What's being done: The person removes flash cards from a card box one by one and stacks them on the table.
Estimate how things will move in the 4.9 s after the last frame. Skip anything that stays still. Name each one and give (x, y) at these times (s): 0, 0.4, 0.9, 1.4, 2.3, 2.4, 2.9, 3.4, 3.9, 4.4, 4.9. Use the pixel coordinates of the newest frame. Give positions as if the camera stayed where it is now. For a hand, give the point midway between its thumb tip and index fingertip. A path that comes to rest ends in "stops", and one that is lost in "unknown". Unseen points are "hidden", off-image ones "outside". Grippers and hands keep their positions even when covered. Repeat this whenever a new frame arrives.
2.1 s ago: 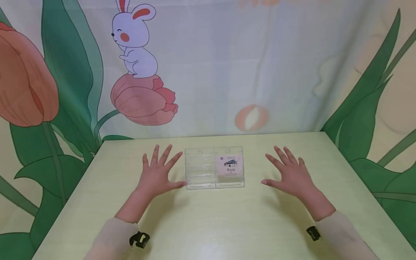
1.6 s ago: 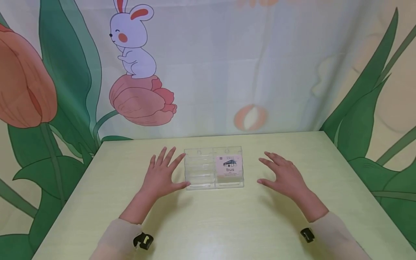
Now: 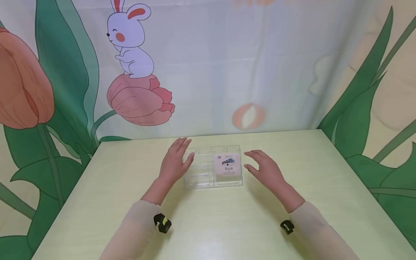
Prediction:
left hand: (189, 145) (192, 147) (197, 151) (198, 155) (198, 155) unknown
right hand: (237, 156) (235, 156) (234, 155) (234, 153) (231, 150) stops

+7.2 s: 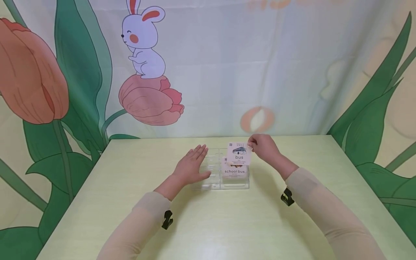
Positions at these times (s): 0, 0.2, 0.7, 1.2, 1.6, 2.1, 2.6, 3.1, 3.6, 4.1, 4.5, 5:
bus flash card: (239, 154) (238, 153) (238, 150) (241, 146) (243, 145) (244, 144) (247, 144) (251, 145) (256, 148) (260, 149) (263, 154) (268, 161)
right hand: (240, 143) (239, 142) (239, 139) (242, 136) (244, 135) (245, 135) (247, 134) (251, 136) (255, 138) (259, 140) (262, 144) (265, 149)

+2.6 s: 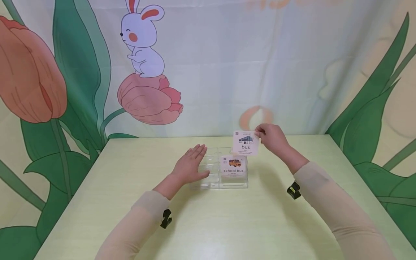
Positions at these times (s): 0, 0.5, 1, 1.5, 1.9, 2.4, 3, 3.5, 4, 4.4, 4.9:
bus flash card: (246, 143) (250, 144) (255, 147) (259, 149) (262, 153) (266, 160) (268, 170) (268, 175) (268, 179) (270, 181) (270, 183)
right hand: (246, 133) (250, 135) (254, 138) (258, 140) (261, 143) (264, 148) (264, 157) (263, 161) (264, 166) (265, 168) (264, 170)

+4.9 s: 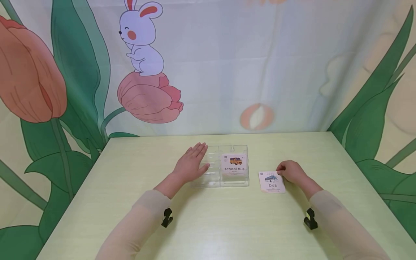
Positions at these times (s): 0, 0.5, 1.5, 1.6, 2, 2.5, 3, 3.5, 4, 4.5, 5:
right hand: (266, 168) (266, 168) (266, 168) (266, 168) (267, 166) (271, 164) (273, 162) (274, 159) (277, 154) (276, 149) (271, 147)

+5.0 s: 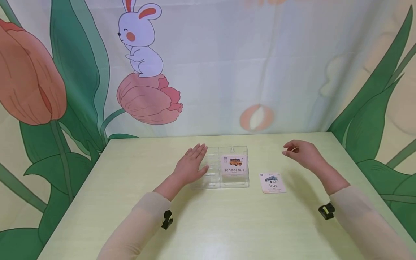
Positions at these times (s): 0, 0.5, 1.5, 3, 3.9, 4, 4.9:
right hand: (270, 148) (265, 146) (250, 150) (235, 154) stops

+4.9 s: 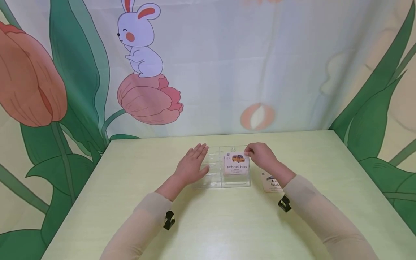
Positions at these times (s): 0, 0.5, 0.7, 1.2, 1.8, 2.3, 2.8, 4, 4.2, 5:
school bus flash card: (237, 162) (237, 159) (237, 159) (237, 156) (242, 150) (245, 145) (247, 140) (258, 134) (263, 135) (274, 147)
right hand: (237, 151) (238, 149) (238, 148) (238, 146) (243, 142) (246, 136) (247, 132) (257, 124) (261, 124) (269, 135)

